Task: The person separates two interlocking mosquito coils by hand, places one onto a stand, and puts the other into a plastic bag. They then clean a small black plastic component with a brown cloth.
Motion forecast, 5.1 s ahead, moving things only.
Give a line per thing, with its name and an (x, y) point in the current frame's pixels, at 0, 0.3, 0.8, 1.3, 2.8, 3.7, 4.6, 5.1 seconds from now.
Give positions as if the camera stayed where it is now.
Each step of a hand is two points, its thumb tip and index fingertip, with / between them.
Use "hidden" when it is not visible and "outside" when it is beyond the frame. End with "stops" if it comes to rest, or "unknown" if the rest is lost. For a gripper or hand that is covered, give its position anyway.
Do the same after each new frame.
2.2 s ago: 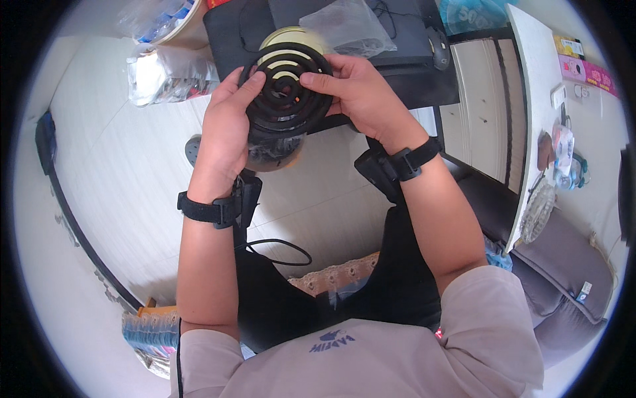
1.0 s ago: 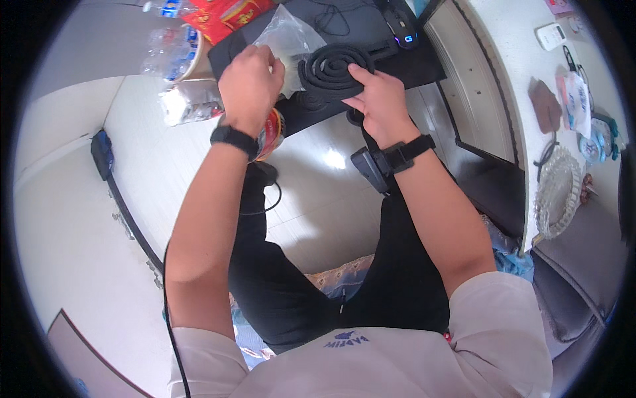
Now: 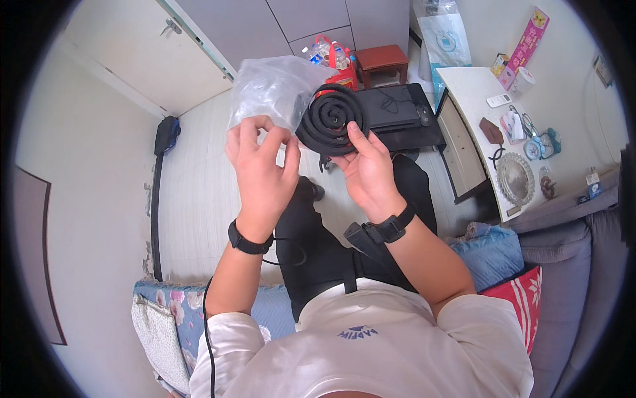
large black mosquito coil: (332, 120) (313, 127) (320, 124) (313, 123) (288, 147) (292, 136) (267, 182) (276, 176)
clear plastic bag: (275, 95) (260, 108) (267, 96) (256, 110) (245, 152) (259, 124) (254, 193) (268, 179)
left hand: (292, 141)/(289, 140) (281, 145)/(276, 142) (276, 150)/(276, 147) (269, 158)/(271, 153) (216, 152)/(234, 155) (291, 185)/(289, 181) (214, 170)/(225, 157) (223, 168)/(231, 149)
right hand: (355, 123)/(343, 118) (334, 132)/(328, 124) (339, 132)/(334, 124) (329, 131)/(324, 122) (306, 152)/(302, 134) (320, 144)/(311, 132) (287, 189)/(285, 172) (295, 185)/(294, 169)

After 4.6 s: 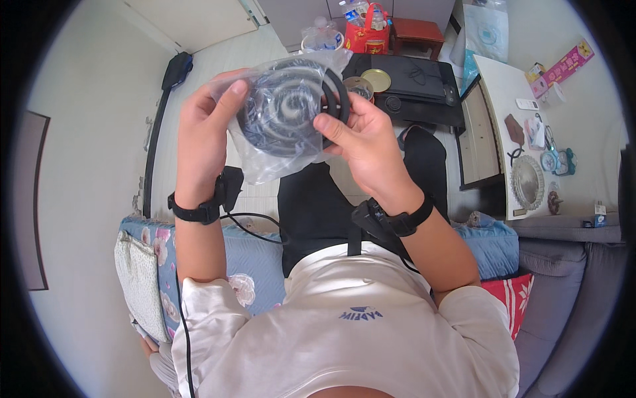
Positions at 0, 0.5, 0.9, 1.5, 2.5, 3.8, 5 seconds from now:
large black mosquito coil: (295, 107) (308, 103) (306, 99) (322, 80) (336, 66) (368, 68) (366, 57)
clear plastic bag: (280, 114) (301, 102) (305, 95) (324, 80) (342, 72) (368, 76) (371, 58)
small interlocked black mosquito coils: (392, 104) (392, 104) (392, 104) (392, 104) (392, 104) (382, 75) (360, 72)
left hand: (236, 84)/(250, 74) (247, 84)/(258, 68) (295, 114)/(294, 96) (307, 90)/(317, 88) (324, 75)/(330, 70) (353, 77)/(358, 78) (355, 71)/(358, 71)
right hand: (318, 118)/(316, 102) (327, 117)/(326, 102) (323, 113)/(322, 102) (340, 122)/(345, 115) (404, 101)/(410, 103) (386, 73)/(382, 75) (369, 69)/(364, 71)

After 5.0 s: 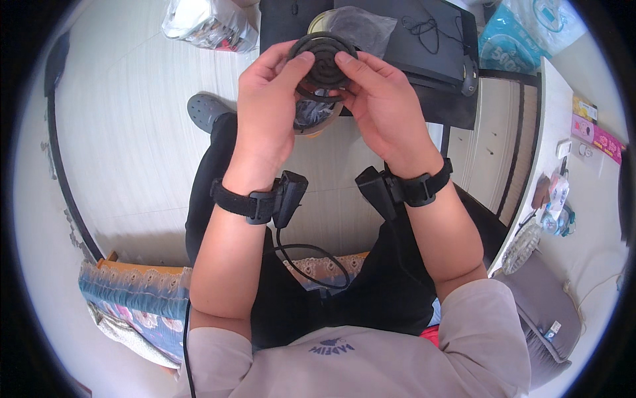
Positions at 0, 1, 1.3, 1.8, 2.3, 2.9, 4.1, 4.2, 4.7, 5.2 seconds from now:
small interlocked black mosquito coils: (322, 63) (319, 47) (319, 46) (326, 44) (329, 43) (331, 47) (328, 52) (328, 50) (315, 50) (325, 47)
left hand: (304, 54)/(312, 44) (272, 42)/(294, 30) (277, 39)/(298, 26) (291, 44)/(307, 27) (298, 49)/(307, 31) (286, 44)/(305, 38) (292, 46)/(301, 45) (296, 47)/(302, 42) (281, 50)/(307, 30) (286, 46)/(309, 25)
right hand: (350, 53)/(331, 54) (314, 74)/(348, 29) (317, 72)/(347, 28) (332, 61)/(346, 25) (336, 64)/(354, 35) (340, 69)/(348, 61) (340, 73)/(348, 63) (341, 70)/(346, 58) (329, 76)/(333, 58) (324, 74)/(348, 19)

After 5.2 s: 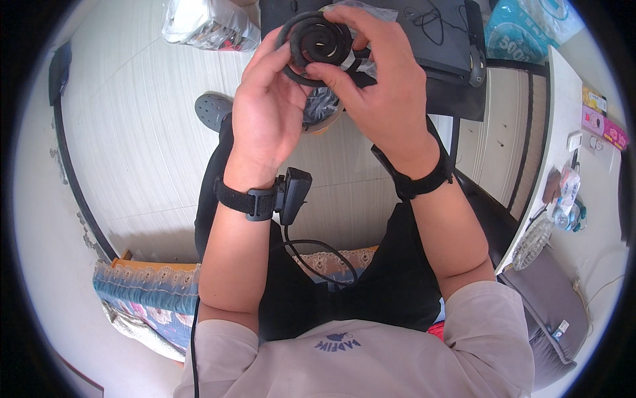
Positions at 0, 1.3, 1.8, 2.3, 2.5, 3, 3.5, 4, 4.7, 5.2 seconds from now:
small interlocked black mosquito coils: (317, 47) (325, 63) (328, 64) (326, 59) (320, 63) (312, 51) (314, 48) (319, 63) (317, 61) (313, 62)
left hand: (281, 47)/(303, 24) (312, 55)/(325, 45) (317, 56)/(329, 45) (299, 50)/(320, 41) (285, 47)/(316, 43) (286, 44)/(306, 29) (285, 45)/(309, 27) (288, 48)/(315, 36) (296, 49)/(317, 35) (307, 57)/(317, 38)
right hand: (320, 73)/(339, 16) (336, 81)/(340, 11) (335, 79)/(337, 8) (349, 69)/(345, 3) (343, 82)/(321, 24) (331, 74)/(331, 11) (324, 75)/(331, 11) (344, 83)/(314, 23) (334, 82)/(322, 16) (339, 53)/(339, 27)

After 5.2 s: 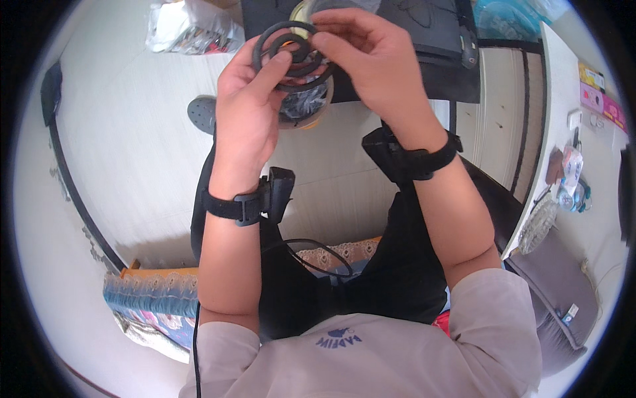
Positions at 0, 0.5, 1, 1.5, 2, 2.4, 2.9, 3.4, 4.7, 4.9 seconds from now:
small interlocked black mosquito coils: (292, 56) (311, 71) (325, 80) (353, 89) (362, 95) (342, 91) (327, 89) (319, 84) (314, 81) (313, 77)
left hand: (285, 52)/(294, 31) (307, 66)/(308, 49) (326, 77)/(330, 63) (356, 87)/(360, 76) (368, 100)/(373, 62) (349, 92)/(360, 36) (335, 86)/(351, 54) (330, 83)/(323, 31) (323, 74)/(324, 42) (326, 76)/(321, 35)
right hand: (317, 44)/(316, 18) (341, 55)/(336, 39) (546, 188)/(547, 189) (549, 176)/(553, 170) (456, 114)/(458, 101) (381, 81)/(377, 72) (356, 69)/(354, 65) (342, 59)/(342, 59) (336, 62)/(338, 55) (337, 56)/(337, 53)

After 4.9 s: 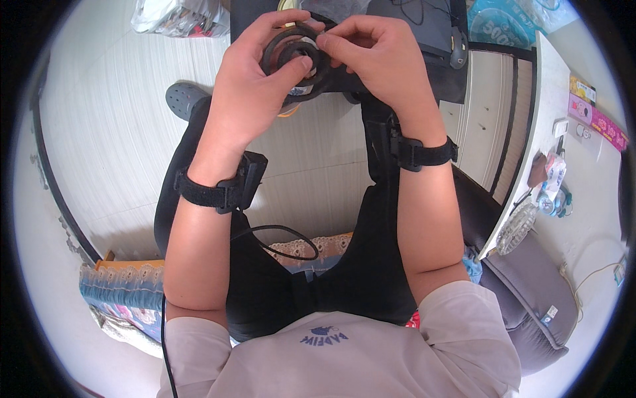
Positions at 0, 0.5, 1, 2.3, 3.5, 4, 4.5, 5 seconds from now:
small interlocked black mosquito coils: (296, 63) (294, 53) (292, 51) (296, 59) (291, 61) (281, 61) (283, 59) (293, 65)
left hand: (310, 62)/(309, 19) (311, 52)/(300, 5) (307, 51)/(296, 5) (308, 55)/(299, 16) (302, 56)/(300, 21) (289, 55)/(288, 22) (286, 47)/(289, 20) (298, 58)/(305, 31)
right hand: (323, 42)/(324, 40) (319, 34)/(326, 34) (319, 31)/(324, 29) (317, 36)/(317, 28) (369, 18)/(375, 17) (397, 35)/(401, 40) (536, 143)/(536, 139) (519, 188)/(521, 193)

